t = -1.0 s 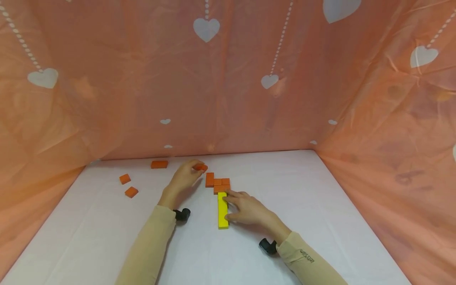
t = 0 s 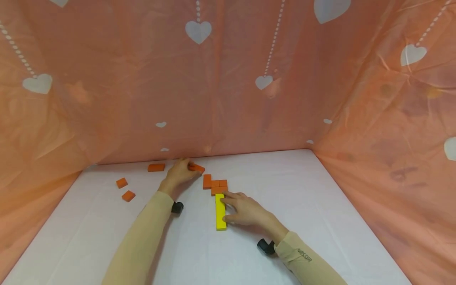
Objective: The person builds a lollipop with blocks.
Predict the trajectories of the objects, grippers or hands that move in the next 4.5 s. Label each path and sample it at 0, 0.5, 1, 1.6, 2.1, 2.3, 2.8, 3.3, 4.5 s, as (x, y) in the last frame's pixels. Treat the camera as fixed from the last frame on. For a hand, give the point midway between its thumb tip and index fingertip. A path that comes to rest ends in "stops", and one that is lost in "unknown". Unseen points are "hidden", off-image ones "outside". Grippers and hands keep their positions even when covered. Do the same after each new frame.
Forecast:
orange rectangular block: (197, 168) (197, 168) (198, 166) (218, 165) (233, 173) (233, 177) (233, 179) stops
left hand: (194, 170) (195, 170) (196, 167) (216, 165) (231, 174) (231, 178) (232, 176) (231, 177) (224, 170)

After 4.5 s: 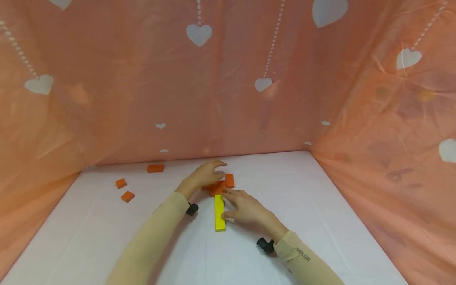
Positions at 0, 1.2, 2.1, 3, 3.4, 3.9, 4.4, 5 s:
small orange square block: (120, 183) (120, 183) (121, 183) (122, 185) (125, 185) (149, 175) (186, 169) (213, 174)
left hand: (223, 171) (151, 170) (118, 185) (119, 187) (123, 187) (148, 177) (184, 171) (212, 175)

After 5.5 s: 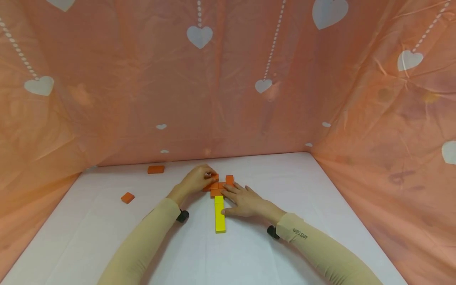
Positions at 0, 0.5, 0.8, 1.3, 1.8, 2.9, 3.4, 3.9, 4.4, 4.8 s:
left hand: (214, 179) (214, 178) (214, 178) (214, 179) (212, 175) (140, 185) (128, 196) (125, 199) (125, 200) (134, 191)

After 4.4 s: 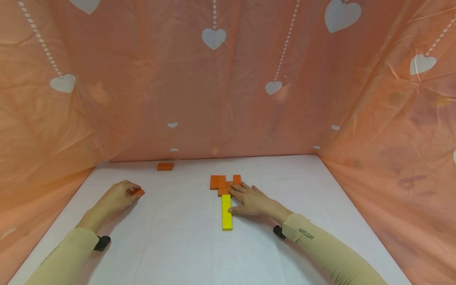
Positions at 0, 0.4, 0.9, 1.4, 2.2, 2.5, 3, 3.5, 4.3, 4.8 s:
small orange square block: (139, 192) (146, 187) (173, 177) (202, 172) (226, 174) (229, 176) stops
left hand: (137, 194) (146, 187) (172, 177) (200, 173) (225, 175) (228, 176) (228, 179) (228, 179) (203, 171) (173, 168)

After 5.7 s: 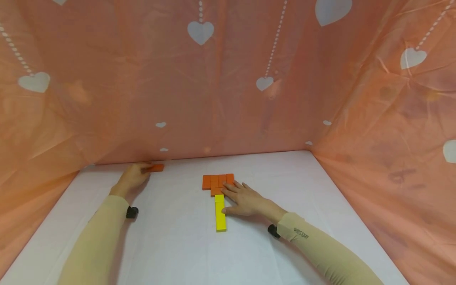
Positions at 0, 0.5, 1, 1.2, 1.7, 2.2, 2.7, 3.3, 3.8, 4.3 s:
orange rectangular block: (155, 168) (157, 169) (162, 171) (169, 170) (193, 166) (213, 166) (218, 170) stops
left hand: (148, 169) (149, 171) (154, 173) (162, 171) (186, 168) (206, 167) (211, 170) stops

